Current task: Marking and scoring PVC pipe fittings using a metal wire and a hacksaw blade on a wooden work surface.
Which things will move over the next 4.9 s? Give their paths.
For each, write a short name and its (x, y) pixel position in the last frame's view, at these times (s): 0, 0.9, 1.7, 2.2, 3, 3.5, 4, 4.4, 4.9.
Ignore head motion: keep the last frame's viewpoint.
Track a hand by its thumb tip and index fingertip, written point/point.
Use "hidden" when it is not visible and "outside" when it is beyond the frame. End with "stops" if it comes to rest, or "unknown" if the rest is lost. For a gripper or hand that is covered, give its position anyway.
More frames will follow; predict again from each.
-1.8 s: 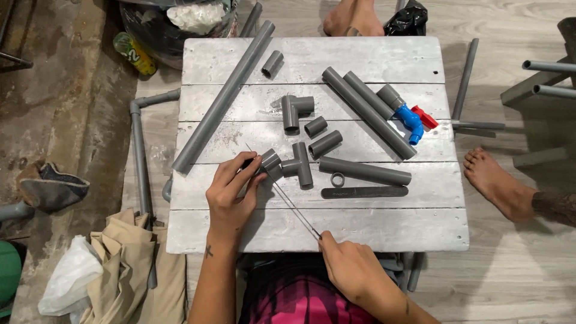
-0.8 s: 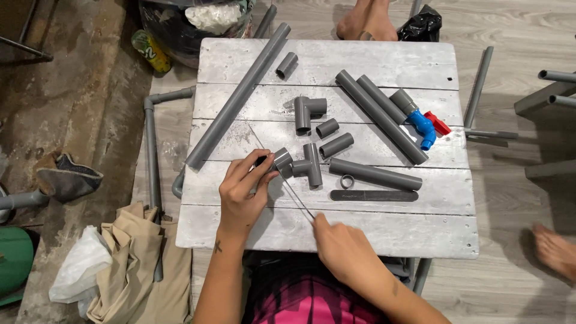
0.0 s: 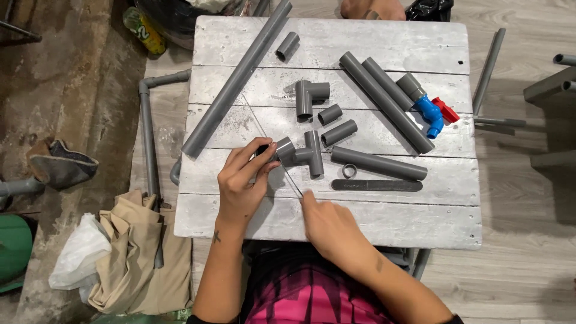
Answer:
hacksaw blade with wrapped handle: (280, 162) (269, 142) (271, 148) (292, 178) (293, 172) (300, 182) (265, 133) (305, 192) (281, 162)
right hand: (310, 215)/(313, 202) (300, 193)/(303, 187) (300, 195)/(300, 189) (324, 228)/(326, 223) (320, 226)/(326, 219) (322, 230)/(329, 229) (299, 181)/(300, 185) (329, 240)/(337, 239) (309, 207)/(313, 204)

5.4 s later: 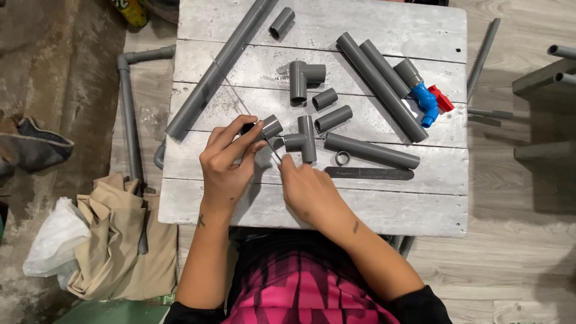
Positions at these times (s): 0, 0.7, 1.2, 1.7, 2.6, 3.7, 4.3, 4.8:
hacksaw blade with wrapped handle: (255, 121) (253, 124) (274, 151) (270, 152) (265, 152) (269, 152) (258, 137) (271, 147)
left hand: (265, 137)/(264, 121) (264, 137)/(263, 121) (266, 136)/(265, 120) (263, 134)/(262, 118) (260, 136)/(259, 121) (250, 139)/(258, 120) (260, 134)/(259, 118) (255, 138)/(261, 119)
right hand: (288, 174)/(289, 168) (284, 171)/(287, 169) (308, 204)/(305, 192) (310, 199)/(302, 188) (302, 199)/(295, 185) (294, 201)/(302, 188) (291, 173)/(284, 167) (294, 185)/(303, 174)

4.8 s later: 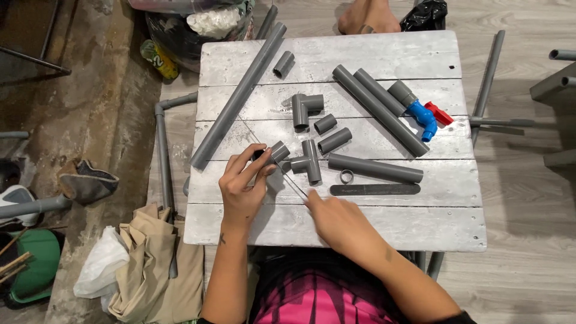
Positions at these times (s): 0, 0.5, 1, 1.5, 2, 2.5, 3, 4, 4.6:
hacksaw blade with wrapped handle: (284, 175) (308, 198) (283, 172) (276, 162) (286, 175) (309, 200) (282, 165) (310, 199) (285, 168)
right hand: (307, 209)/(315, 199) (337, 240)/(347, 242) (314, 212)/(314, 205) (297, 196)/(307, 189) (309, 218)/(317, 205) (329, 238)/(339, 236) (305, 212)/(314, 201) (338, 235)/(344, 240) (312, 203)/(317, 204)

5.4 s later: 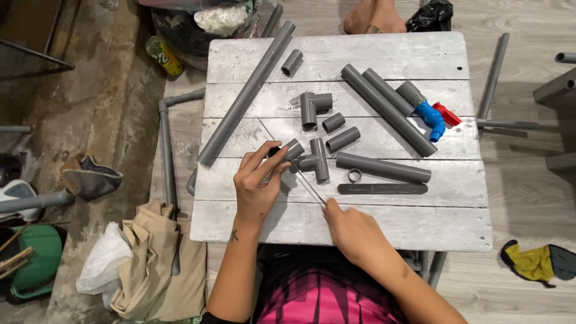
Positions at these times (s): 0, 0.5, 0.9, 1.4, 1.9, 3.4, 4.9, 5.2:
hacksaw blade with wrapped handle: (301, 174) (286, 158) (319, 194) (301, 174) (279, 147) (305, 179) (282, 145) (305, 179)
right hand: (324, 214)/(333, 205) (313, 197)/(317, 201) (347, 231)/(354, 241) (327, 214)/(335, 222) (306, 187)/(315, 198) (330, 220)/(338, 229) (307, 190)/(316, 195) (327, 223)/(336, 225)

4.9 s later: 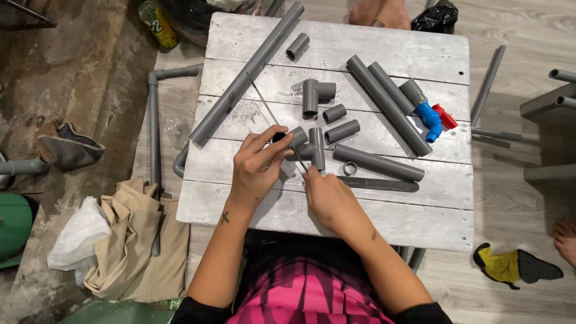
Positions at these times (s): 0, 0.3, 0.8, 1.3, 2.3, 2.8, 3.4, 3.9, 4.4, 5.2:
gray PVC tee fitting: (293, 140) (294, 141) (294, 143) (294, 144) (298, 142) (295, 141) (285, 142) (295, 147) (291, 148) (292, 152)
hacksaw blade with wrapped handle: (282, 131) (303, 167) (291, 148) (282, 133) (324, 172) (349, 195) (385, 191) (411, 185) (421, 162) (423, 135)
left hand: (292, 148)/(295, 134) (289, 151)/(294, 136) (292, 149)/(295, 135) (290, 155)/(293, 139) (288, 157)/(294, 138) (280, 156)/(299, 145) (298, 169)/(307, 169) (302, 175)/(312, 179) (303, 179)/(298, 186) (302, 178)/(289, 189)
right hand: (304, 178)/(312, 184) (323, 213)/(331, 215) (313, 194)/(319, 194) (300, 178)/(310, 180) unknown

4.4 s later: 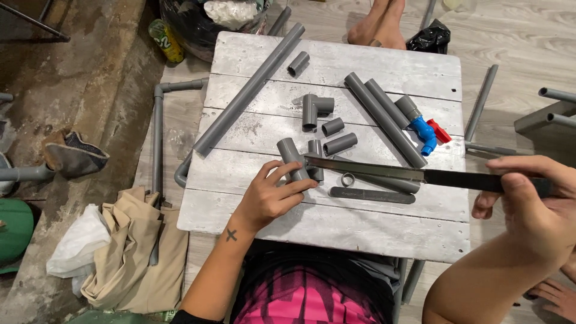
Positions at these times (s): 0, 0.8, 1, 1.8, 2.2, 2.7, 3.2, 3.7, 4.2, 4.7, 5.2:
gray PVC tee fitting: (293, 160) (295, 164) (295, 172) (263, 158) (254, 154) (263, 161) (270, 164) (261, 162) (271, 172) (296, 185) (324, 201)
hacksaw blade with wrapped handle: (419, 176) (420, 150) (393, 188) (341, 189) (335, 190) (345, 191) (354, 188) (357, 176) (379, 141) (382, 145) (382, 145)
left hand: (305, 190)/(299, 197) (303, 189)/(291, 199) (299, 181)/(289, 191) (264, 155)/(251, 156) (257, 152)/(232, 143) (279, 159)/(265, 134) (296, 175)/(272, 141) (285, 165)/(266, 140) (274, 183)/(276, 158) (309, 218)/(307, 193) (332, 227)/(341, 226)
right hand: (508, 175)/(494, 158) (535, 121)/(504, 130) (487, 200)/(466, 197) (414, 219)/(397, 212) (404, 221)/(383, 207) (424, 206)/(397, 203) (439, 197)/(413, 198) (446, 201)/(424, 200) (420, 189)/(415, 184) (407, 196)/(404, 183) (333, 210)/(330, 190)

